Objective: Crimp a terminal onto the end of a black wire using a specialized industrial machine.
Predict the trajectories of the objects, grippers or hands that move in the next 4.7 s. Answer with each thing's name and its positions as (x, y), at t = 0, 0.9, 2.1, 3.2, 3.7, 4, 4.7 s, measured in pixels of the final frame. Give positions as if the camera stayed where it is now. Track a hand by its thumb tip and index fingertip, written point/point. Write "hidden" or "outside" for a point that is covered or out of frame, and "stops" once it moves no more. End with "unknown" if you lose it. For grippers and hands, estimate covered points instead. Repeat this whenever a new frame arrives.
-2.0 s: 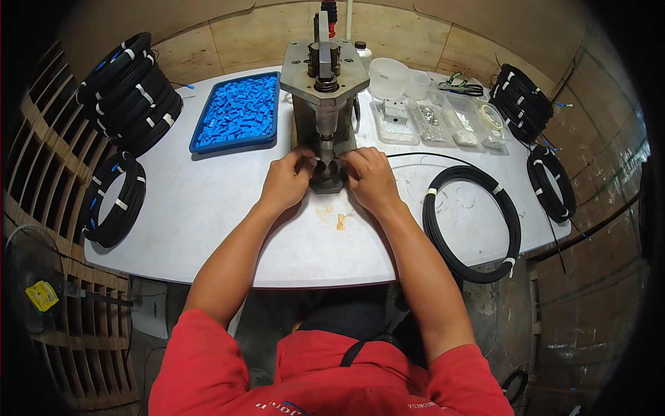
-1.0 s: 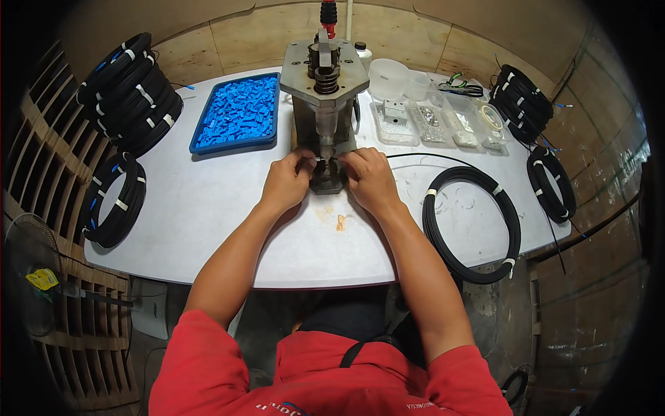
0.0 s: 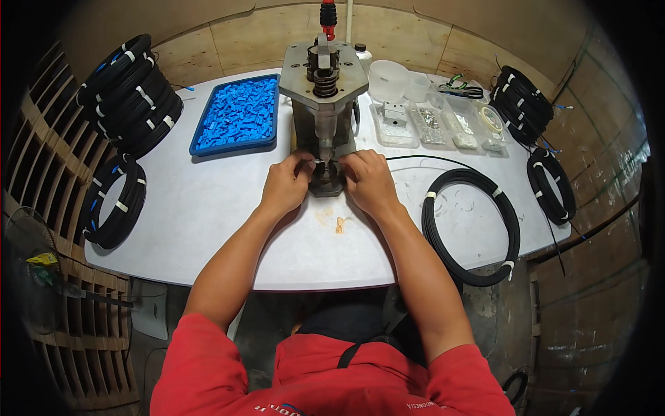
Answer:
black wire with a metal terminal: (337, 161) (334, 166) (337, 177) stops
left hand: (310, 164)/(312, 159) (312, 170)/(312, 166) (319, 182)/(317, 178) stops
right hand: (348, 171)/(343, 163) (349, 174)/(345, 165) (352, 181)/(350, 175) stops

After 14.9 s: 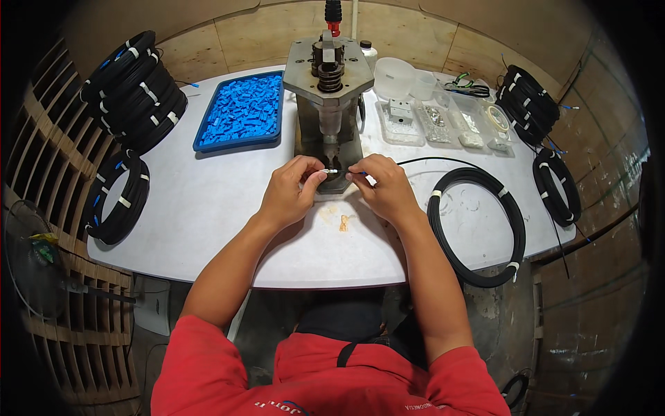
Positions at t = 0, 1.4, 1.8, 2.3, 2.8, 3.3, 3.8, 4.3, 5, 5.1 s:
black wire with a metal terminal: (340, 172) (340, 173) (340, 173) (340, 172) (343, 167) (435, 89) (449, 78) (435, 92) (429, 94) (429, 89)
left hand: (322, 174)/(320, 171) (324, 177)/(324, 172) (324, 177)/(324, 170) (321, 175)/(321, 169) (325, 174)/(324, 166) (397, 166)/(395, 166) (445, 102)/(438, 104) (434, 95)/(429, 99) (425, 91)/(428, 100) (426, 86)/(429, 94)
right hand: (350, 177)/(356, 172) (354, 177)/(359, 175) (350, 179)/(354, 173) (349, 178)/(353, 175) (351, 171)/(355, 166) (432, 96)/(426, 99) (445, 83)/(440, 89) (433, 101)/(428, 104) (427, 100)/(426, 104) (428, 95)/(426, 99)

